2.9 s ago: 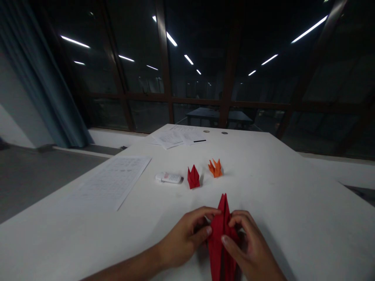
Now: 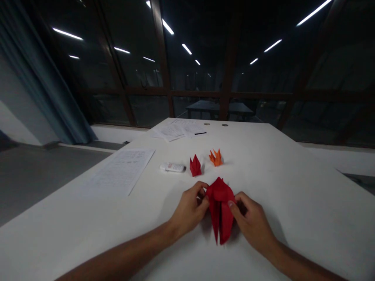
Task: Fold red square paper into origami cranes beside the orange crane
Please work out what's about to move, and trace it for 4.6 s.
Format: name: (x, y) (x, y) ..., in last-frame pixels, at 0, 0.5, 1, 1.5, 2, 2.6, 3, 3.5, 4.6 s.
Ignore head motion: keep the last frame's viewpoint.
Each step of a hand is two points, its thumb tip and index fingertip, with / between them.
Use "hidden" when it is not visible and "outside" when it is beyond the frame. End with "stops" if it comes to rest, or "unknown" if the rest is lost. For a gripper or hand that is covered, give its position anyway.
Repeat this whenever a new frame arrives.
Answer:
large red origami paper: (220, 208) (221, 204) (220, 199) (222, 194) (218, 206) (223, 208) (222, 209) (223, 217) (223, 221)
left hand: (209, 196)/(212, 191) (202, 194)/(213, 192) (207, 193)/(210, 193) (221, 208)/(222, 202) (215, 202)/(217, 193) (220, 210)/(212, 186) (212, 205)/(216, 183) (212, 210)/(228, 194) (217, 208)/(223, 193)
right hand: (230, 199)/(233, 209) (240, 195)/(235, 193) (237, 202)/(232, 199) (229, 220)/(225, 211) (234, 204)/(233, 190) (230, 206)/(230, 194) (232, 207)/(225, 195) (230, 216)/(225, 207) (225, 218)/(236, 223)

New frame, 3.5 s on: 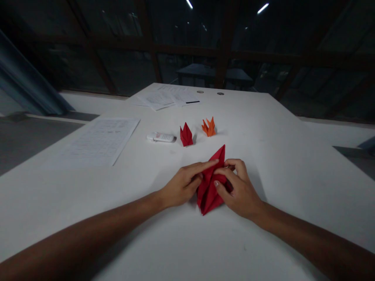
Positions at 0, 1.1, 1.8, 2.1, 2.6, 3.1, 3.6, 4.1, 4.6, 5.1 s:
large red origami paper: (211, 183) (211, 186) (209, 189) (210, 191) (210, 189) (211, 182) (210, 179) (212, 180) (207, 194) (210, 186)
left hand: (201, 177)/(217, 162) (205, 175)/(213, 162) (205, 182)/(213, 159) (206, 182)/(214, 160) (206, 181)/(213, 161) (203, 178)/(211, 159) (196, 173)/(206, 155) (211, 182)/(207, 158) (205, 183)/(207, 160) (201, 178)/(205, 163)
right hand: (218, 182)/(214, 174) (213, 184)/(224, 188) (211, 187)/(218, 182) (210, 187)/(219, 185) (217, 184)/(221, 188) (221, 178)/(218, 180) (227, 172)/(230, 177) (221, 177)/(220, 162) (220, 189)/(213, 174) (222, 177)/(221, 170)

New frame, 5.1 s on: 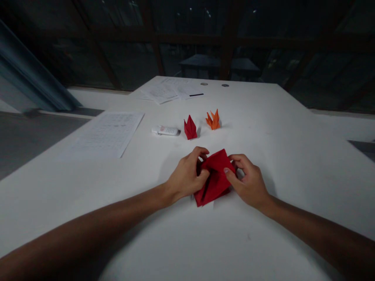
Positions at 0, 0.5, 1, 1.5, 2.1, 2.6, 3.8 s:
large red origami paper: (214, 178) (215, 174) (217, 167) (215, 169) (216, 162) (216, 158) (205, 164)
left hand: (205, 170)/(209, 155) (202, 167)/(206, 155) (199, 161)/(204, 152) (193, 161)/(206, 153) (206, 160)/(200, 153) (206, 163)/(201, 152) (207, 167)/(203, 151)
right hand: (226, 170)/(226, 162) (228, 171)/(229, 159) (231, 163)/(233, 153) (233, 165)/(228, 161) (232, 161)/(233, 149) (227, 167)/(223, 156) (230, 169)/(232, 155)

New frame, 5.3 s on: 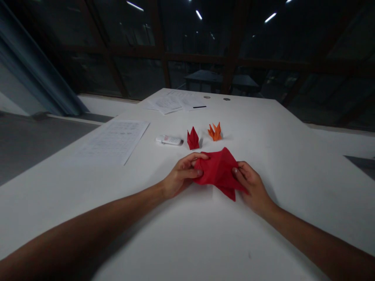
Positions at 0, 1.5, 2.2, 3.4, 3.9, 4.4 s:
large red origami paper: (220, 171) (230, 166) (214, 171) (211, 161) (214, 160) (215, 155)
left hand: (204, 174)/(207, 159) (205, 170)/(206, 150) (199, 160)/(202, 158) (194, 154)/(195, 147) (187, 162)/(198, 152) (197, 166)/(201, 154)
right hand: (233, 168)/(231, 170) (242, 168)/(239, 161) (233, 171)/(242, 152) (238, 168)/(233, 156) (242, 168)/(236, 155) (247, 160)/(243, 160)

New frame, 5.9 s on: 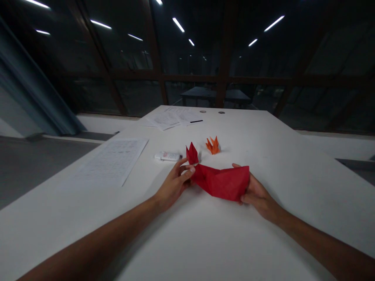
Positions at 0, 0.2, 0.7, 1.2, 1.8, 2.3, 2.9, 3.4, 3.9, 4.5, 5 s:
large red origami paper: (223, 182) (221, 184) (218, 181) (217, 185) (210, 200) (214, 201) (223, 186) (217, 188) (212, 185) (215, 189) (215, 189)
left hand: (196, 170)/(191, 159) (200, 182)/(196, 161) (210, 206)/(219, 190) (211, 209)/(217, 198) (199, 188)/(201, 186) (199, 185)/(198, 189) (218, 229)/(223, 216) (213, 211)/(218, 199) (211, 205)/(210, 198) (214, 207)/(212, 206) (212, 206)/(218, 199)
right hand: (239, 197)/(233, 166) (240, 190)/(235, 168) (234, 187)/(234, 167) (241, 181)/(236, 163) (222, 219)/(214, 204) (222, 219)/(218, 208) (235, 189)/(237, 170) (243, 189)/(230, 187) (231, 196)/(223, 194) (227, 188)/(225, 176) (232, 188)/(226, 183)

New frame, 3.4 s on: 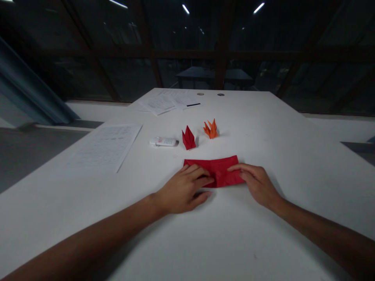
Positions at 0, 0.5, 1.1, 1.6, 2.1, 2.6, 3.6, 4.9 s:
large red origami paper: (214, 173) (209, 169) (212, 173) (212, 173) (209, 175) (212, 189) (214, 171) (217, 177)
left hand: (210, 195)/(215, 183) (208, 189)/(207, 182) (211, 191)/(209, 189) (209, 190)/(215, 183) (190, 162)/(191, 146) (205, 178)/(208, 170) (207, 189)/(211, 166) (214, 187)/(216, 188)
right hand: (240, 173)/(228, 171) (228, 180)/(220, 178) (224, 172)/(222, 160) (230, 172)/(223, 167) (235, 168)/(225, 159) (224, 185)/(220, 167) (231, 180)/(223, 174) (227, 180)/(229, 165)

